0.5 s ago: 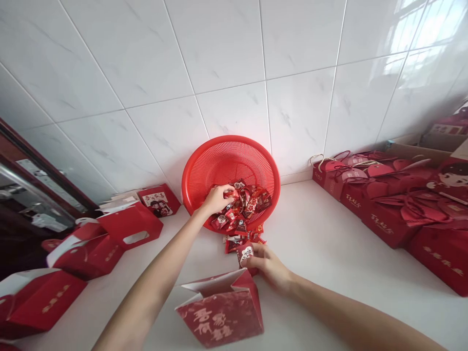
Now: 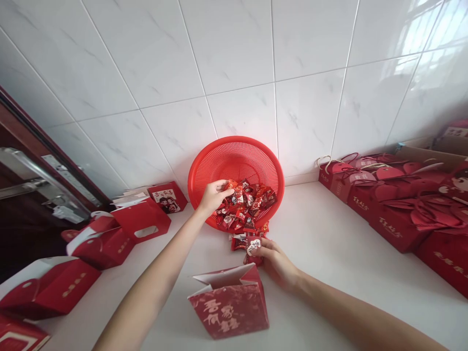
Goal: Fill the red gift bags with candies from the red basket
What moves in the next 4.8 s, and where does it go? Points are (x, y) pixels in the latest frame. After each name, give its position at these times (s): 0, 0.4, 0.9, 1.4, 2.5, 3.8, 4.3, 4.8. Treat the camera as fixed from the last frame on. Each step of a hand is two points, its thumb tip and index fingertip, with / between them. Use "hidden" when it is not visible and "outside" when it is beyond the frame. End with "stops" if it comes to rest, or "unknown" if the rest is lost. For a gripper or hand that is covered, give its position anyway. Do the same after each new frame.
orange-red candy with white label: (235, 191) (233, 195) (234, 203) (251, 223) (249, 243) stops
dark red candy packet with white print: (253, 249) (255, 245) (257, 243) (260, 241) (262, 238) (263, 235) (264, 234) (268, 231)
left hand: (238, 190)/(233, 183) (235, 192)/(231, 189) (240, 200)/(235, 193) (256, 228)/(253, 220) (263, 229)/(255, 237) (250, 229)/(248, 240) (255, 236)/(255, 243) (252, 234)/(249, 243)
right hand: (250, 253)/(255, 253) (252, 245)/(255, 249) (254, 241)/(253, 244) (251, 246)/(248, 242) (256, 235)/(251, 239) (258, 234)/(254, 240) (257, 235)/(254, 239) (259, 231)/(259, 238)

